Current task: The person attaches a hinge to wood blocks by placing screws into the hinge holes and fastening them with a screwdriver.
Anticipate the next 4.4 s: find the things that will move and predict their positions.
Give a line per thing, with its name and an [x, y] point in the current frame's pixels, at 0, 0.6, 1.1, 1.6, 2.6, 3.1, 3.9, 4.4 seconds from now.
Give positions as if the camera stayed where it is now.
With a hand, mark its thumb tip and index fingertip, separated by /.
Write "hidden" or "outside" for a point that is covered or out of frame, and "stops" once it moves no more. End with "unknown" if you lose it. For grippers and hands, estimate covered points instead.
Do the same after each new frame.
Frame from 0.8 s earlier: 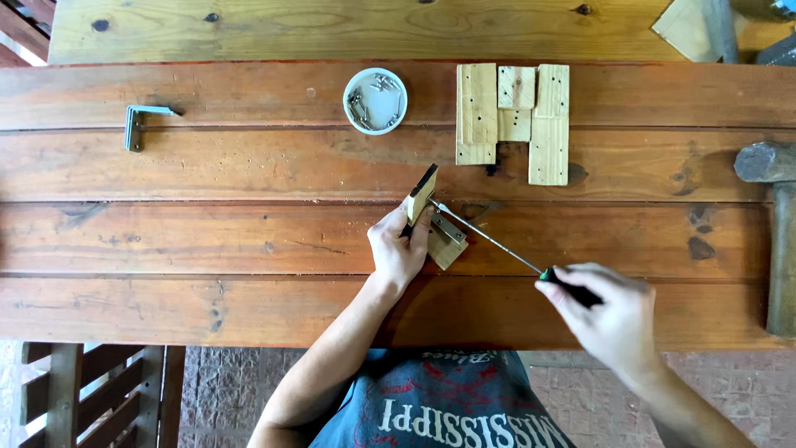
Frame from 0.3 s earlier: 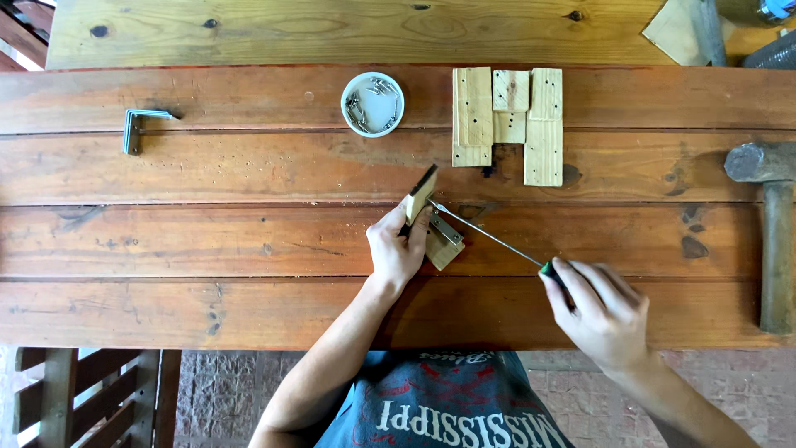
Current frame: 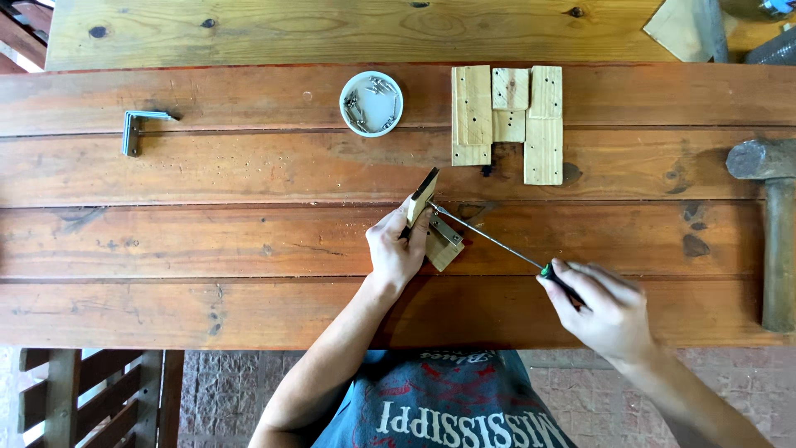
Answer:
screwdriver with black and green handle: [515, 253] [540, 258] [691, 229] [708, 229] [687, 238] stops
two wood blocks joined by a metal hinge bracket: [432, 221] [432, 218] [559, 226] [604, 236] [406, 226] [366, 217] [332, 211] [229, 147]
left hand: [426, 212]/[415, 222] [428, 213]/[426, 210] [575, 225]/[569, 214] [619, 230]/[612, 218] [385, 235]/[380, 219] [343, 238]/[341, 226] [319, 263]/[310, 250] [241, 214]/[220, 195]
right hand: [543, 278]/[554, 268] [560, 285]/[572, 276] [688, 267]/[716, 266] [689, 261]/[732, 260] [443, 249]/[438, 228] [401, 243]/[397, 227] [377, 215]/[364, 205] [273, 139]/[262, 129]

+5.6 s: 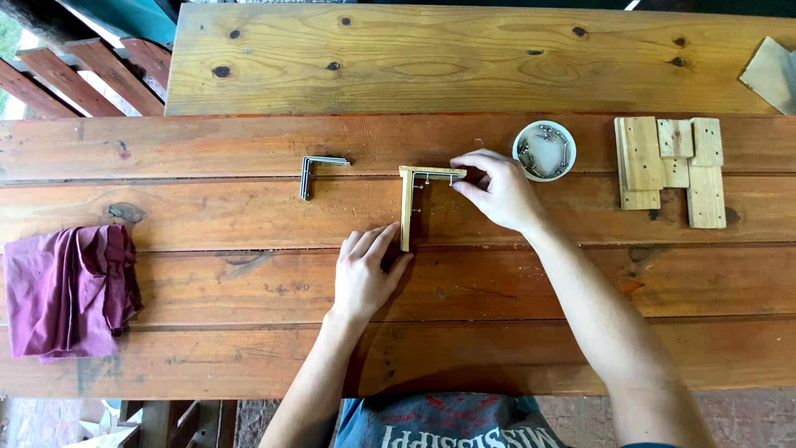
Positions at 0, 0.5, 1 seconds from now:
left hand: [410, 254]/[397, 226] [420, 298]/[412, 283] [507, 321]/[496, 291]
right hand: [458, 185]/[453, 166] [539, 273]/[533, 262] [538, 305]/[540, 292]

